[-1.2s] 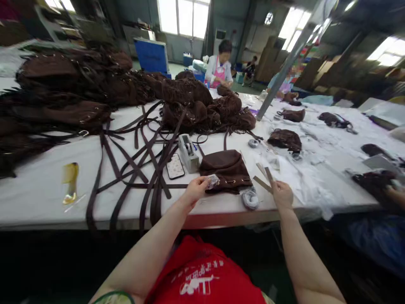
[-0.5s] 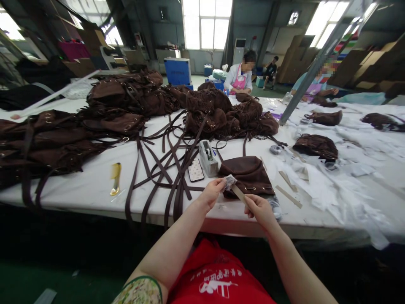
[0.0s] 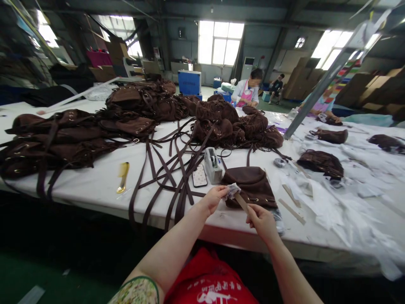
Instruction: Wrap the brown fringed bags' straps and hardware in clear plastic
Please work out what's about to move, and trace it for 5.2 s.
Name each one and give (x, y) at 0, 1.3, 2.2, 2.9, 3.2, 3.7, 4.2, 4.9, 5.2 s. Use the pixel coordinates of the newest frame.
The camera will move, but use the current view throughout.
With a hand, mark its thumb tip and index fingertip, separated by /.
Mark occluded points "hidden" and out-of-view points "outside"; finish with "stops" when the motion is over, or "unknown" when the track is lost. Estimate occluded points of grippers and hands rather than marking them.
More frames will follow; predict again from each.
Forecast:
coiled strap wrapped in plastic: (232, 191) (233, 206) (234, 209) (237, 210) (235, 209) stops
left hand: (232, 189)/(234, 191) (236, 212)/(234, 187) (241, 216)/(236, 214) (238, 212)/(237, 212) (238, 213)/(236, 212) (234, 212)/(235, 210) (234, 215)/(235, 212) (234, 214)/(235, 210) (235, 212)/(235, 210)
right hand: (248, 208)/(245, 209) (235, 206)/(237, 205) (238, 209)/(235, 209) (243, 212)/(237, 210) (240, 209)/(236, 210) (245, 214)/(235, 204) (215, 167)/(217, 170) (219, 176)/(221, 178) (222, 179)/(223, 180)

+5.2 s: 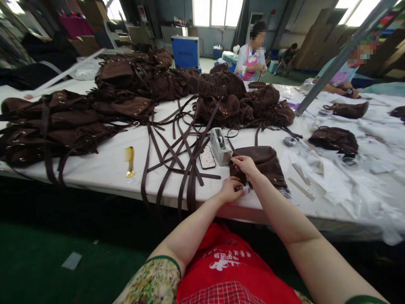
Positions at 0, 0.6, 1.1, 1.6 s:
right hand: (231, 159)/(233, 160) (232, 159)/(234, 163) (247, 190)/(248, 194) (246, 190)/(248, 198)

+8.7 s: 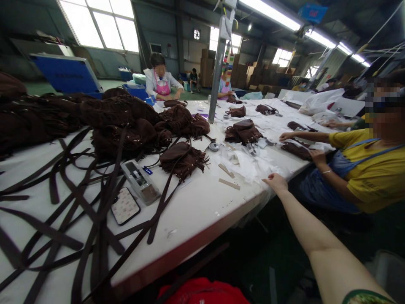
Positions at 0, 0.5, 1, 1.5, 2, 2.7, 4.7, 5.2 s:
long clear plastic sleeve: (258, 171) (258, 173) (242, 172) (183, 269) outside outside hidden hidden
long brown leather strap: (149, 228) (149, 228) (136, 244) (107, 280) (98, 295) outside hidden outside
right hand: (263, 179)/(268, 178) (262, 182)/(265, 183) (238, 180)/(239, 184) (197, 230)/(192, 229) (167, 225)/(165, 229) outside unknown

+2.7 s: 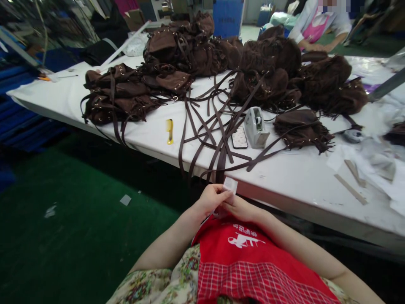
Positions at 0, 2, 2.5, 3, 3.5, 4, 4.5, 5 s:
long clear plastic sleeve: (229, 186) outside (181, 211) (183, 210) (186, 212) (197, 201) (187, 196) (201, 188)
long brown leather strap: (225, 171) (121, 211) (195, 176) (220, 176) (218, 179) (213, 182) (212, 170) (213, 174)
left hand: (234, 192)/(232, 195) outside (182, 220)/(182, 217) (190, 206)/(189, 205) (193, 208)/(193, 206) (196, 199)/(204, 202) (189, 191)/(191, 203) (199, 185)/(202, 195)
right hand: (218, 204)/(214, 208) (65, 257)/(60, 254) (177, 192)/(181, 196) (224, 165)/(220, 170) (217, 174)/(212, 177) (201, 185)/(196, 185) (227, 150)/(217, 152) unknown

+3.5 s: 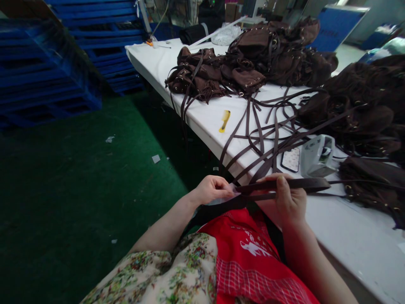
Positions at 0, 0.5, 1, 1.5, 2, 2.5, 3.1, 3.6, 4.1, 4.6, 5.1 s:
long clear plastic sleeve: (225, 196) (236, 192) (229, 183) (245, 184) (248, 189) (241, 189) (282, 192) (271, 190) (263, 189) (256, 188) (253, 181)
brown fringed bag: (375, 186) (375, 186) (375, 186) (375, 186) (375, 186) (375, 186) (375, 186) (381, 196) (380, 196) (377, 194) (374, 193)
long brown leather strap: (275, 185) (262, 185) (267, 174) (263, 178) (273, 189) (263, 189) (299, 192) (319, 184) (327, 191) (266, 190) (266, 182)
left hand: (234, 196)/(231, 195) (239, 191)/(241, 197) (234, 180)/(228, 191) (247, 180)/(242, 190) (252, 184)/(244, 193) (246, 186)/(239, 195) (287, 188)/(275, 194) (318, 191)/(305, 198) (332, 193)/(322, 191) (228, 196)/(223, 193) (231, 176)/(228, 179)
right hand: (279, 179)/(268, 180) (251, 181)/(242, 179) (294, 164)/(280, 160) unknown

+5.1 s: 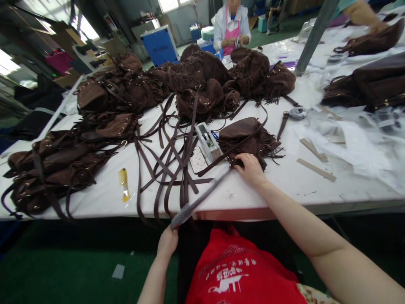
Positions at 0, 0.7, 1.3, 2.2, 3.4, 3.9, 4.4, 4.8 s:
long clear plastic sleeve: (199, 200) (195, 216) (203, 224) (206, 249) (262, 235) (244, 234) (275, 243) (275, 236)
long brown leather strap: (199, 200) (195, 216) (203, 224) (206, 249) (262, 235) (244, 234) (243, 228) (245, 222)
left hand: (174, 225)/(178, 227) (161, 239)/(168, 254) (193, 255)/(201, 269) (154, 217)/(162, 222) (208, 195)/(209, 193) (203, 187)/(203, 186) (203, 187)/(203, 185) (204, 187)/(203, 182)
right hand: (236, 165)/(235, 160) (233, 178)/(231, 183) (185, 239)/(175, 247) (262, 281)/(262, 269) (341, 241)/(326, 230) (307, 230)/(299, 219) outside outside

